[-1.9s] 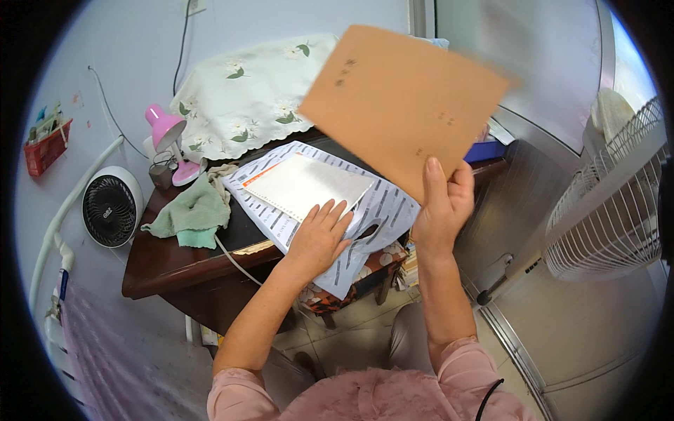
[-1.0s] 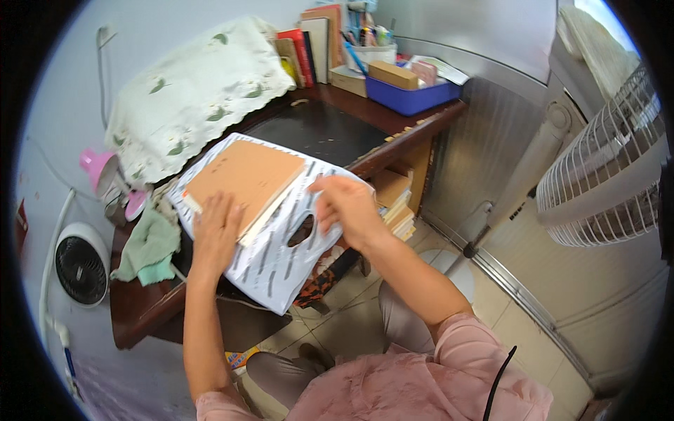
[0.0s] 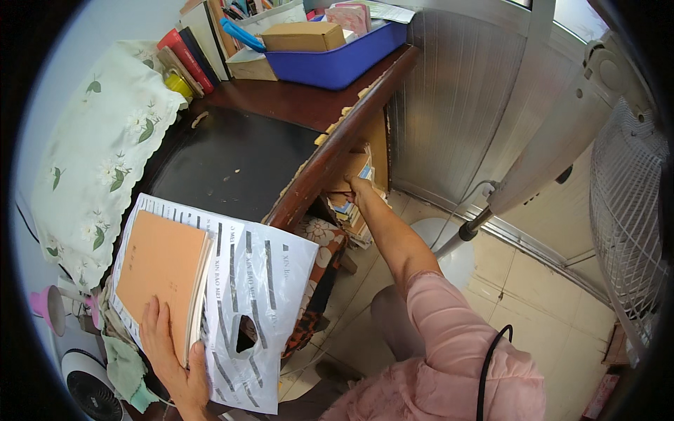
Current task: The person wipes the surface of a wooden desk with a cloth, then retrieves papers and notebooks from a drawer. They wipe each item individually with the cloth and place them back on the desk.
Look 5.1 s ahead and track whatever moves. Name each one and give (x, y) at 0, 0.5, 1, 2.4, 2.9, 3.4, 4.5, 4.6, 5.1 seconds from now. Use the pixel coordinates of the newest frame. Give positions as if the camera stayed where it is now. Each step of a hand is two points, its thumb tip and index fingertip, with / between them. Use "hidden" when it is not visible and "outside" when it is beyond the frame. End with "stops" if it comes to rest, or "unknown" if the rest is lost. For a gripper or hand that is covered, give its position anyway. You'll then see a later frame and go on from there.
brown paper notebook: (350, 168) (360, 167) outside (158, 272) stops
left hand: (195, 342)/(161, 306) (198, 342)/(163, 308) (209, 330)/(171, 308) (164, 319)/(155, 299) (160, 331)/(146, 301) unknown
right hand: (347, 174)/(348, 181) (362, 175)/(361, 172) (443, 334)/(441, 298) (381, 163)/(362, 164) (328, 161)/(333, 161) (307, 155)/(329, 151) (322, 154)/(326, 149) (326, 153)/(329, 149) (304, 167)/(309, 171)

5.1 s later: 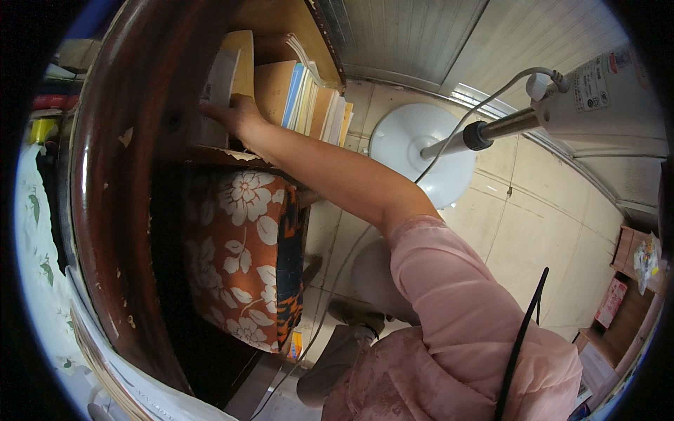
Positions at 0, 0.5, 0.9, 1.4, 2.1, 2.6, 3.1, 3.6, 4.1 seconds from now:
white paper sheets with loose-leaf pack: (217, 95) (241, 73) (312, 61) hidden hidden (109, 407) (122, 372) (130, 411) (123, 382)
white printed plastic bag: (142, 387) (142, 387) (142, 387) (142, 387) (142, 387) (142, 387) (142, 387) (142, 387) (221, 378)
right hand: (205, 109)/(219, 107) (223, 80)/(232, 76) (332, 110)/(336, 82) unknown

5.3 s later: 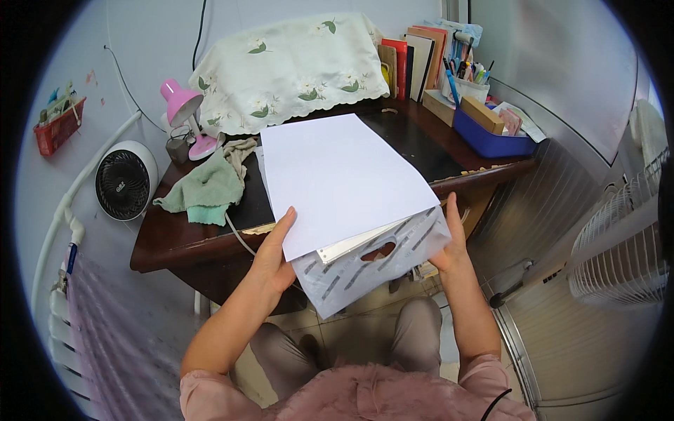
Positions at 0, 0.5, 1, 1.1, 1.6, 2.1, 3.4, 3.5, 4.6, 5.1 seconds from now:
white paper sheets with loose-leaf pack: (342, 184) (345, 222) (331, 229) (337, 233) (403, 248) (455, 300) (465, 236) (465, 235) (455, 222) (453, 218)
white printed plastic bag: (363, 265) (367, 334) (350, 350) (354, 351) (317, 246) (414, 252) (447, 307) (448, 305) (442, 265) (465, 232)
left hand: (301, 214)/(312, 214) (290, 270)/(297, 264) (285, 288)/(278, 264) (291, 291)/(281, 264) (345, 318)/(335, 275) (414, 325)/(421, 292) (446, 257)/(439, 243) (447, 255)/(439, 242) (439, 215)/(424, 219) (434, 220)/(419, 216)
right hand: (447, 194)/(414, 193) (463, 210)/(414, 215) (391, 231)/(372, 224) (388, 240)/(373, 225) (447, 303)/(438, 275) (480, 334)/(473, 317) (493, 222)/(497, 216) (492, 219)/(496, 214) (476, 211)/(488, 216) (441, 222)/(450, 222)

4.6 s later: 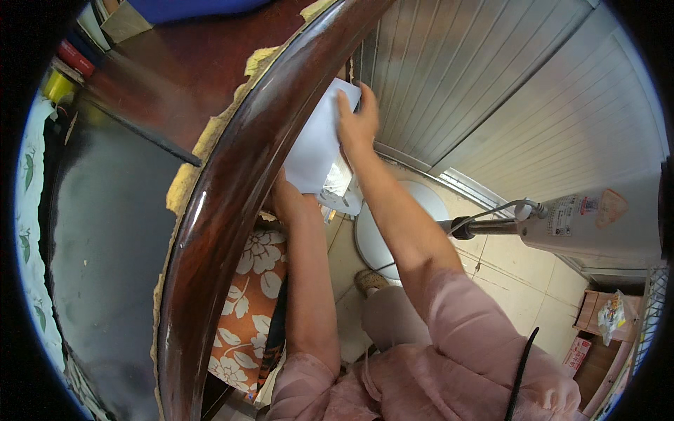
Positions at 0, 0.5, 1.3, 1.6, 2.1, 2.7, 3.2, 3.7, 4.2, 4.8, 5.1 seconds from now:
white paper sheets with loose-leaf pack: (314, 139) (307, 134) (302, 149) (307, 154) (324, 159) (372, 189) (409, 209) (418, 222) (412, 218) (433, 221) (414, 219)
white printed plastic bag: (342, 198) (340, 128) (338, 134) (353, 147) (355, 223) (434, 285) hidden hidden hidden hidden hidden
yellow exercise book: hidden hidden hidden hidden hidden hidden (256, 122) (253, 122) (244, 125) (342, 172) (294, 152)
left hand: (281, 158)/(267, 172) (281, 168)/(257, 175) (337, 278)/(304, 258) (328, 302)/(307, 284) (335, 294)/(322, 275) (307, 218)/(317, 205) (309, 228)/(325, 219) (270, 144)/(263, 159) (237, 125)/(240, 137) (342, 192)/(333, 184) (284, 169)/(277, 172)
right hand: (336, 98)/(360, 87) (295, 153)/(308, 137) (285, 161)/(309, 142) (323, 145)/(334, 149) (347, 160)/(334, 160) (434, 216)/(435, 196) (468, 252)/(477, 230) (447, 258)/(457, 241) (444, 254)/(457, 232) (443, 251)/(459, 224) (443, 248)/(454, 228)

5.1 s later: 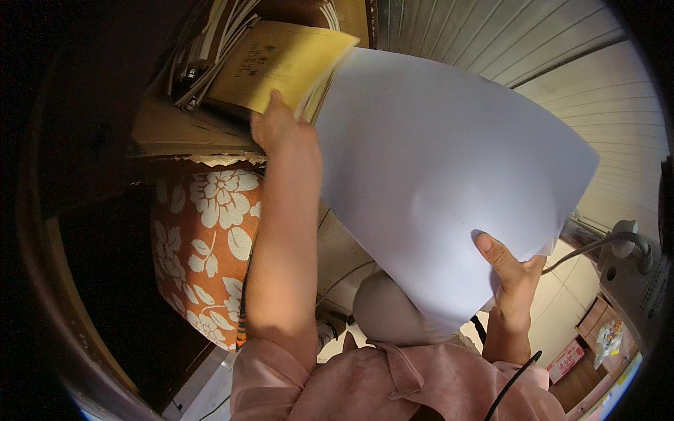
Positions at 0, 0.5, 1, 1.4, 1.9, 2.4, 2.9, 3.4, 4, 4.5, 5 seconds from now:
white paper sheets with loose-leaf pack: (448, 179) (458, 192) (481, 192) (475, 162) (484, 160) (473, 170) (464, 158) (474, 152) (482, 173) (475, 168) (482, 184)
brown paper notebook: hidden hidden hidden hidden (264, 69) (268, 71) (295, 65) (295, 65) hidden hidden hidden
tan exercise book with black title: hidden hidden hidden hidden hidden hidden hidden (229, 24) (304, 89) (274, 69) hidden
left hand: (274, 91)/(269, 94) (323, 192)/(312, 180) (219, 43)/(225, 43) (216, 41)/(220, 47) (302, 116)/(305, 102) (276, 102)/(286, 97) (226, 55)/(225, 58) (214, 44)/(211, 42) (314, 159)/(314, 150) (312, 149)/(302, 150) (327, 204)/(365, 184)
right hand: (482, 236)/(503, 206) (478, 286)/(503, 249) (494, 284)/(517, 249) (483, 268)/(512, 223) (491, 247)/(508, 219) (490, 249)/(511, 220) (492, 243)/(511, 211) (497, 237)/(513, 209) (487, 246)/(514, 210) (492, 252)/(522, 212) (532, 337)/(579, 270)

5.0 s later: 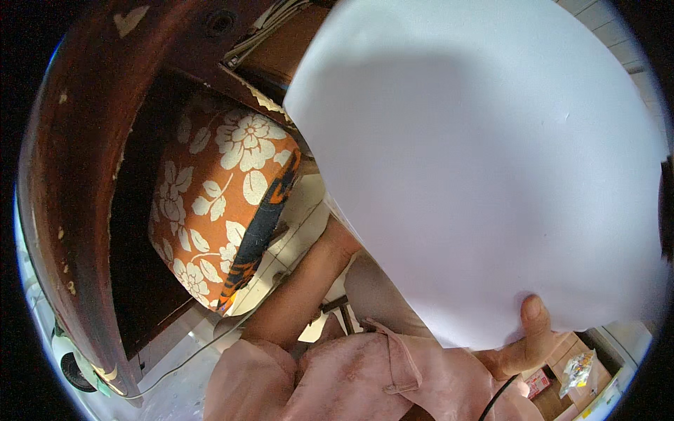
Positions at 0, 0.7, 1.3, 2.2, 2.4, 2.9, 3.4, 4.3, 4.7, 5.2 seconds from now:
white paper sheets with loose-leaf pack: (479, 168) (472, 136) (471, 147) (446, 128) (439, 114) (449, 134) (477, 132) (484, 296) (415, 407) hidden
left hand: (339, 173)/(374, 164) (329, 110)/(358, 98) (331, 130)/(358, 118) (280, 111)/(305, 92) (283, 115)/(306, 97) (282, 128)/(306, 110) (299, 125)/(324, 109) (324, 226)/(356, 214) (281, 383)/(300, 376) unknown
right hand: (518, 299)/(558, 247) (519, 259)/(556, 224) (532, 296)/(571, 259) (499, 258)/(518, 225) (499, 234)/(518, 205) (496, 255)/(524, 214) (501, 258)/(518, 214) outside/(549, 383) outside/(546, 395) outside

